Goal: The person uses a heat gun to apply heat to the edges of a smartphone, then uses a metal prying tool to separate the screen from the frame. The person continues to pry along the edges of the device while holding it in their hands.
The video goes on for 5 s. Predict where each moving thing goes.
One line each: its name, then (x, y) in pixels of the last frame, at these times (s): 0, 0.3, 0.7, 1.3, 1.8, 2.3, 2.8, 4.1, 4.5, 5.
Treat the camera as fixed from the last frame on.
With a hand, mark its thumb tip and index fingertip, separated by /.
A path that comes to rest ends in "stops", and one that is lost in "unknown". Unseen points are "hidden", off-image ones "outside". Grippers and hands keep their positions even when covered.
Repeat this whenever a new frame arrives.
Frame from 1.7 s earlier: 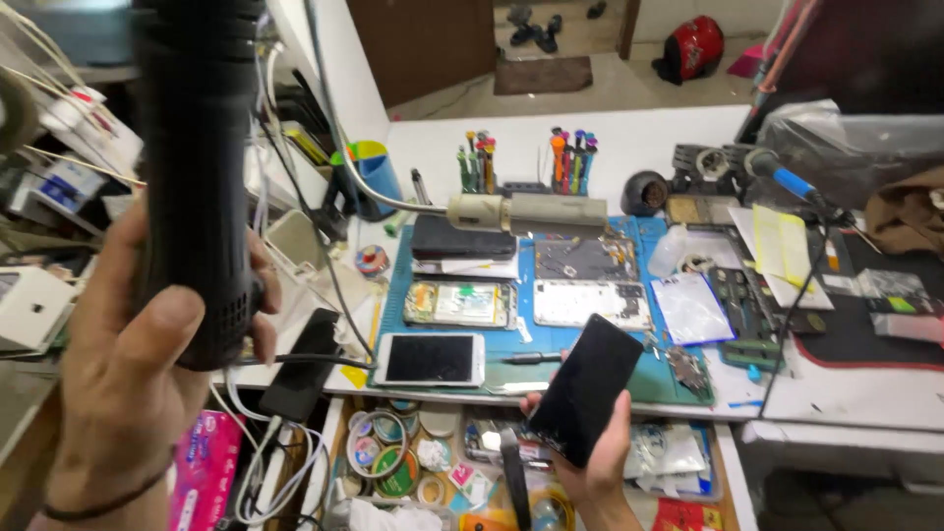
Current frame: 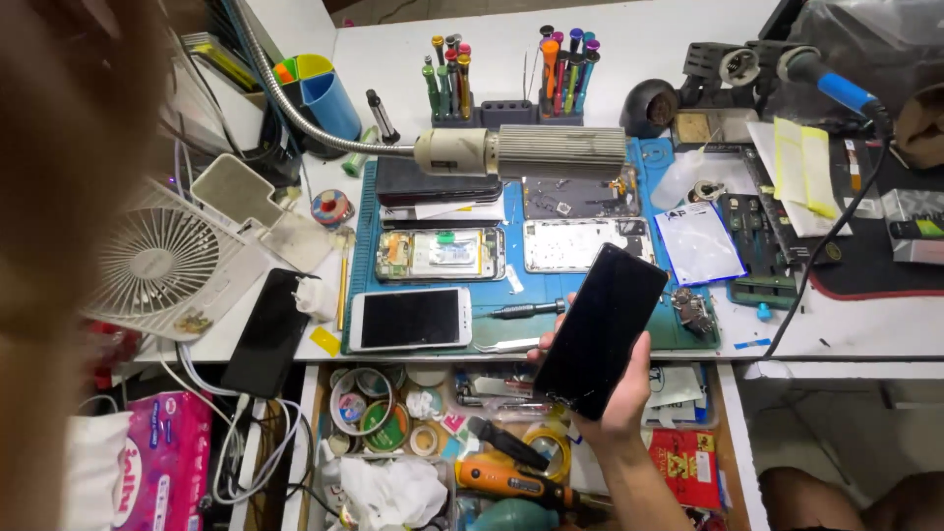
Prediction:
black smartphone with cracked screen: (600, 330) (594, 335) (582, 345) (577, 355) (575, 355) (574, 358) (567, 357) (553, 361) stops
black-handled metal prying tool: (506, 441) (525, 460) (473, 422) (471, 386) (470, 395) (474, 418) (465, 389) (450, 383) (468, 432) (458, 443)
left hand: outside/(92, 47) (504, 448)/(528, 431) (469, 444)/(468, 430) (488, 370)/(492, 353) (488, 381)/(489, 366) (502, 392)/(504, 379) (491, 377)/(499, 368) (484, 371)/(491, 363) (504, 402)/(502, 387) (490, 409)/(488, 400)
right hand: (647, 327)/(571, 301) (641, 326)/(567, 304) (617, 328)/(549, 312) (627, 347)/(545, 318) (625, 345)/(543, 319) (628, 350)/(543, 321) (618, 343)/(530, 323) (601, 342)/(511, 337) (613, 354)/(522, 333) (606, 353)/(517, 340)

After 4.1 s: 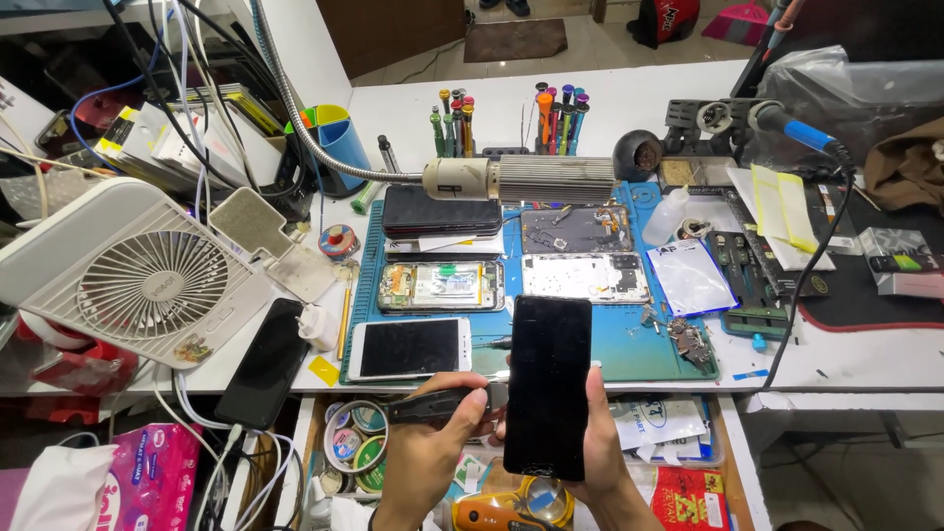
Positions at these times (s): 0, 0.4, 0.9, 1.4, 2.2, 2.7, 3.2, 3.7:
black-handled metal prying tool: (445, 404) (463, 449) (452, 462) (460, 457) (438, 416) (452, 454) (444, 426) (449, 438)
left hand: (480, 395)/(487, 388) (499, 421)/(498, 407) (485, 431)/(483, 420) (495, 419)/(488, 407) (476, 399)/(479, 389) (492, 419)/(488, 404) (482, 404)/(483, 392) (488, 411)/(489, 401)

